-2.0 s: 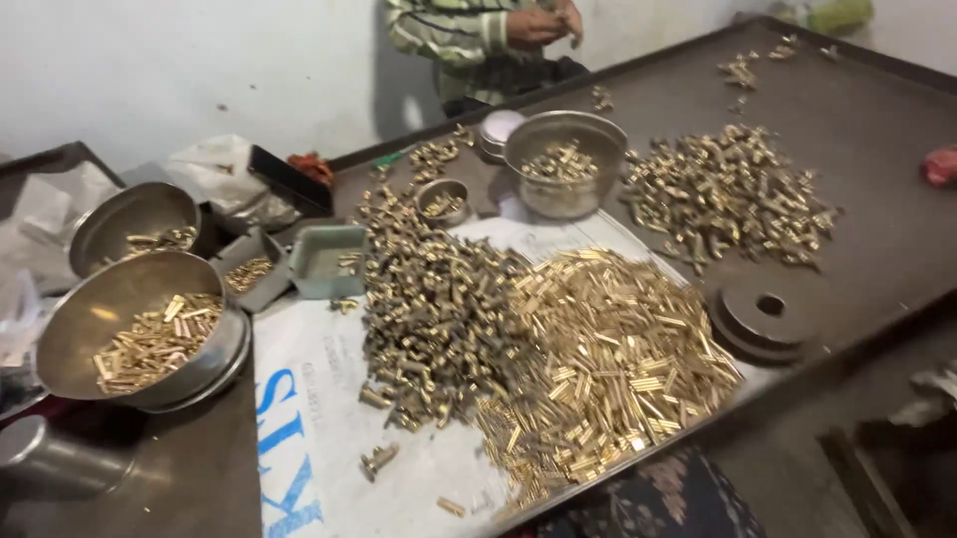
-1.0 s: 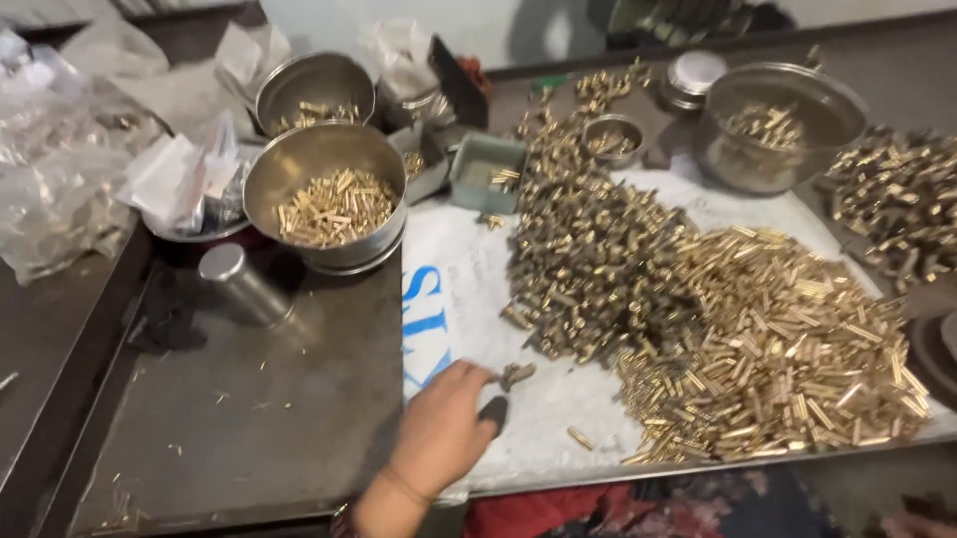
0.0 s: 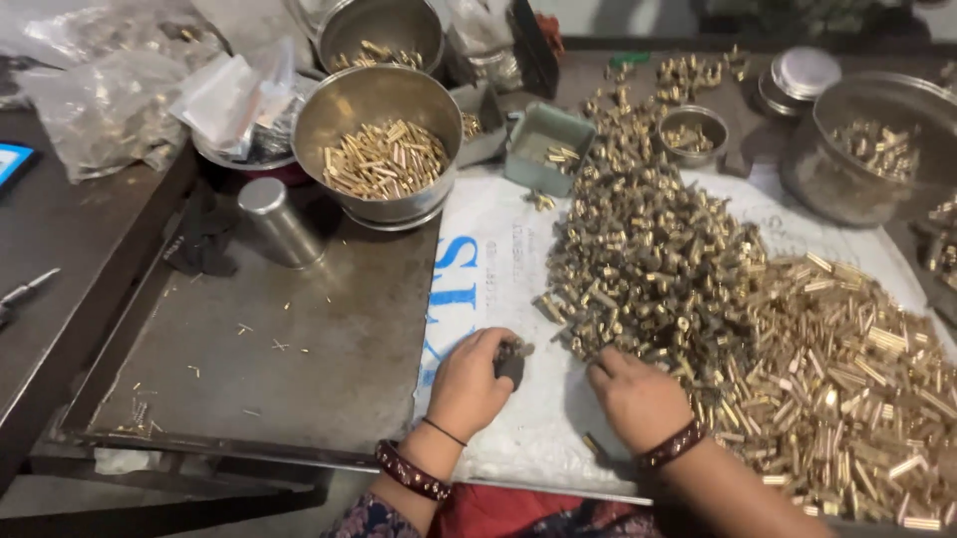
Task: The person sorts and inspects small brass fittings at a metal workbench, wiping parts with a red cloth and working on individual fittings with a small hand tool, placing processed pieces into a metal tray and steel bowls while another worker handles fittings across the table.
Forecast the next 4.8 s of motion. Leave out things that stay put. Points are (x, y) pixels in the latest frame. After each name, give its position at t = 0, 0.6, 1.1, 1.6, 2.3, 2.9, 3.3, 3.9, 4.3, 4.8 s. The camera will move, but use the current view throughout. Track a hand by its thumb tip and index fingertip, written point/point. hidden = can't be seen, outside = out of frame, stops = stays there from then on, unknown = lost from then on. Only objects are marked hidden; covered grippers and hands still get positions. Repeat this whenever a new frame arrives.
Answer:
brass flanged fitting: (516, 348) (494, 337) (509, 353) (523, 368) (572, 350) (566, 369) (612, 365) (605, 368) (600, 374) (580, 344)
left hand: (502, 375)/(513, 342) (500, 345)/(492, 335) unknown
right hand: (608, 387)/(599, 374) (651, 342)/(651, 327) (585, 139)/(591, 131) (796, 376)/(794, 371) (687, 390)/(684, 375) (641, 392)/(647, 378) (654, 386)/(645, 374) (639, 379)/(642, 360) (619, 379)/(614, 360) (582, 425)/(591, 409)

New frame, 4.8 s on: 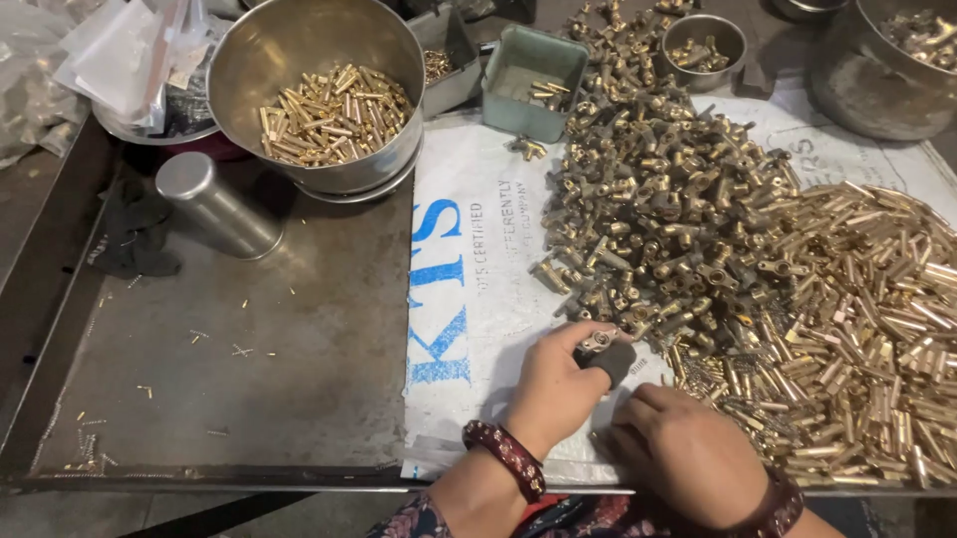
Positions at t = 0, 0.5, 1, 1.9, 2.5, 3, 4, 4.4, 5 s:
brass flanged fitting: (597, 342) (559, 339) (581, 366) (808, 367) (741, 382) (707, 372) (649, 354) (646, 368) hidden
brass cylindrical pin: hidden hidden hidden hidden (763, 363) (722, 353) hidden hidden hidden
left hand: (620, 361)/(630, 340) (588, 348)/(590, 330) (612, 392)/(620, 366) (802, 400)/(812, 364) (731, 419)/(739, 378) (714, 401)/(727, 375) (640, 302)/(669, 354) (641, 319)/(664, 339) (633, 303)/(654, 303)
right hand: (612, 441)/(618, 417) (592, 453)/(585, 426) (655, 415)/(656, 400) (835, 402)/(834, 376) (790, 360)/(769, 339) (756, 358)/(740, 339) (716, 369)/(721, 354) (682, 356)/(681, 332) (707, 318)/(701, 287)

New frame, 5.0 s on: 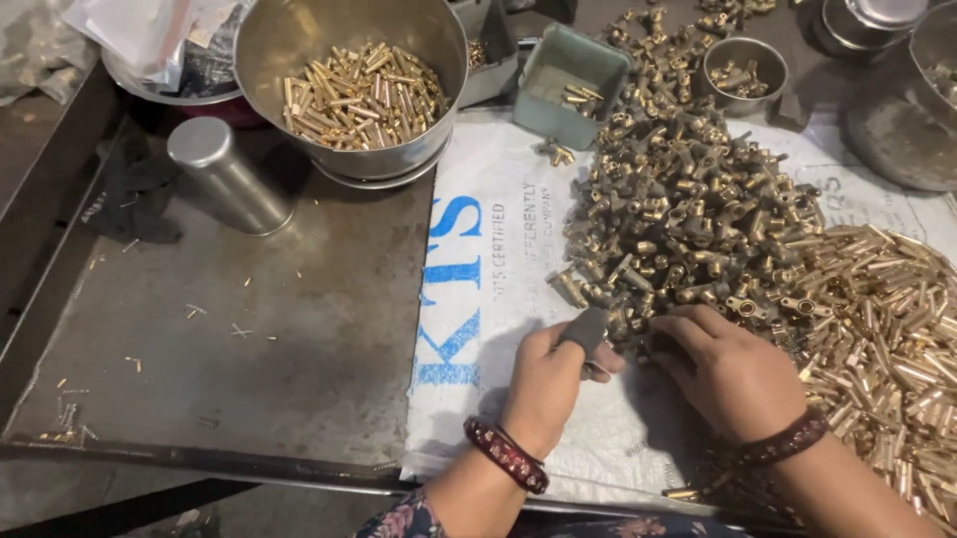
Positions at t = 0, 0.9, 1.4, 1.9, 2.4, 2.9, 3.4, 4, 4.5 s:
brass flanged fitting: hidden (650, 337) (650, 362) (644, 380) (642, 389) (618, 356) (659, 378) (664, 389) (616, 395)
brass cylindrical pin: hidden hidden hidden hidden hidden hidden (697, 387) (681, 370) hidden
left hand: (598, 329)/(619, 331) (629, 389)/(640, 322) (630, 384)/(636, 335) (642, 405)/(654, 370) (648, 417)/(664, 388) (631, 382)/(646, 355) (666, 409)/(674, 386) (648, 419)/(682, 395) (647, 351)/(662, 371)
right hand: (667, 352)/(665, 321) (683, 356)/(685, 334) (689, 382)/(690, 350) (674, 390)/(676, 373) (676, 399)/(677, 381) (868, 311)/(886, 300) (717, 396)/(710, 377) (720, 371)/(701, 346) (716, 378)/(714, 349)

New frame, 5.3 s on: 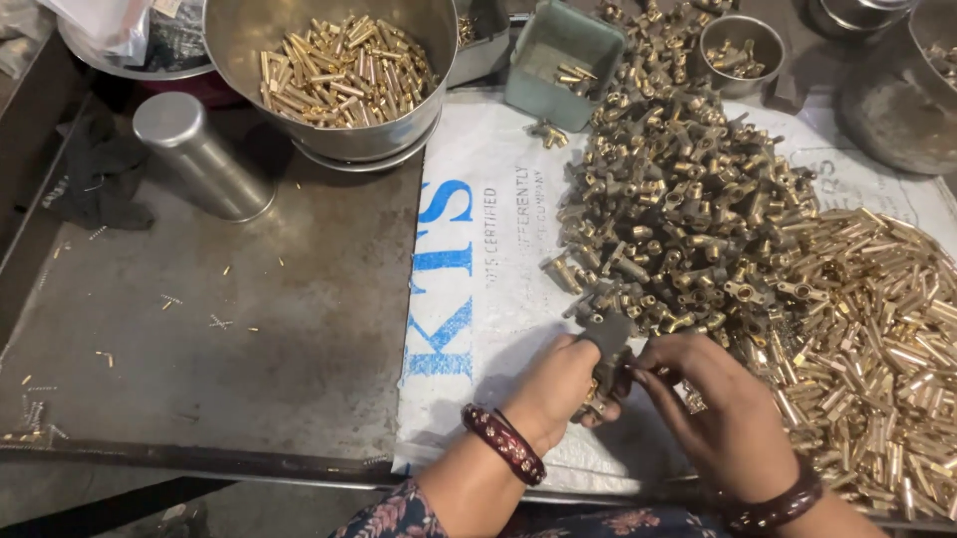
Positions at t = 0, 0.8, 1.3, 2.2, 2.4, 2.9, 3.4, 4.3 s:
brass flanged fitting: hidden (616, 354) (624, 358) (610, 338) (616, 349) (645, 397) (634, 388) hidden
left hand: (607, 337)/(630, 364) (639, 376)/(639, 350) (633, 384)/(648, 347) (630, 356)/(645, 333) (622, 380)/(638, 354) (663, 423)/(659, 389) (649, 414)/(648, 390) (624, 358)/(643, 376)
right hand: (654, 384)/(653, 357) (733, 330)/(742, 295) (664, 440)/(657, 405) (686, 393)/(672, 365) (708, 361)/(699, 340) (692, 379)/(673, 368) (682, 390)/(667, 356) (702, 383)/(694, 354)

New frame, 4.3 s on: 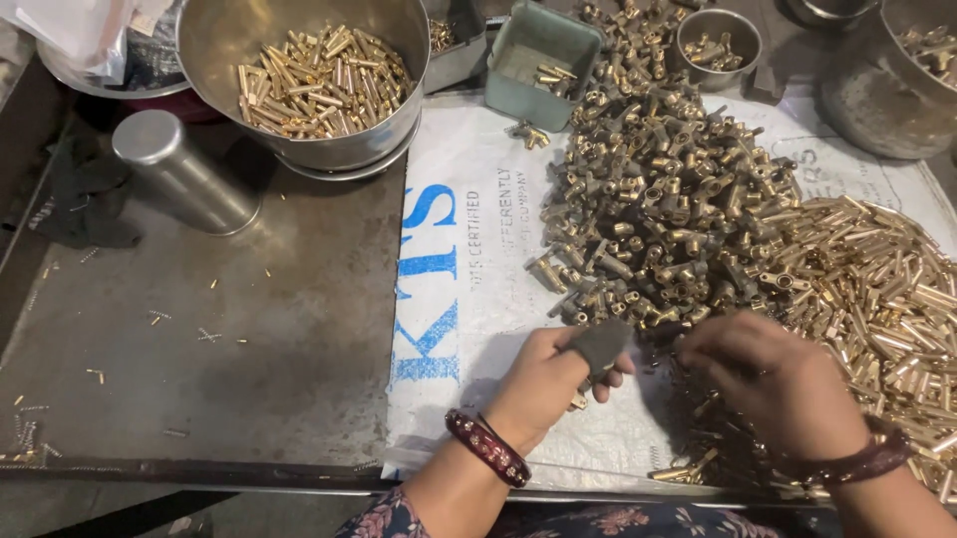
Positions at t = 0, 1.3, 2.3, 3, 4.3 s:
left hand: (609, 347)/(629, 364) (602, 344)/(622, 360) (595, 335)/(607, 356) (601, 347)/(614, 363) (522, 269)/(517, 253)
right hand: (689, 369)/(679, 340) (627, 384)/(630, 369) (631, 382)/(639, 364) (629, 386)/(641, 375) (729, 372)/(727, 356)

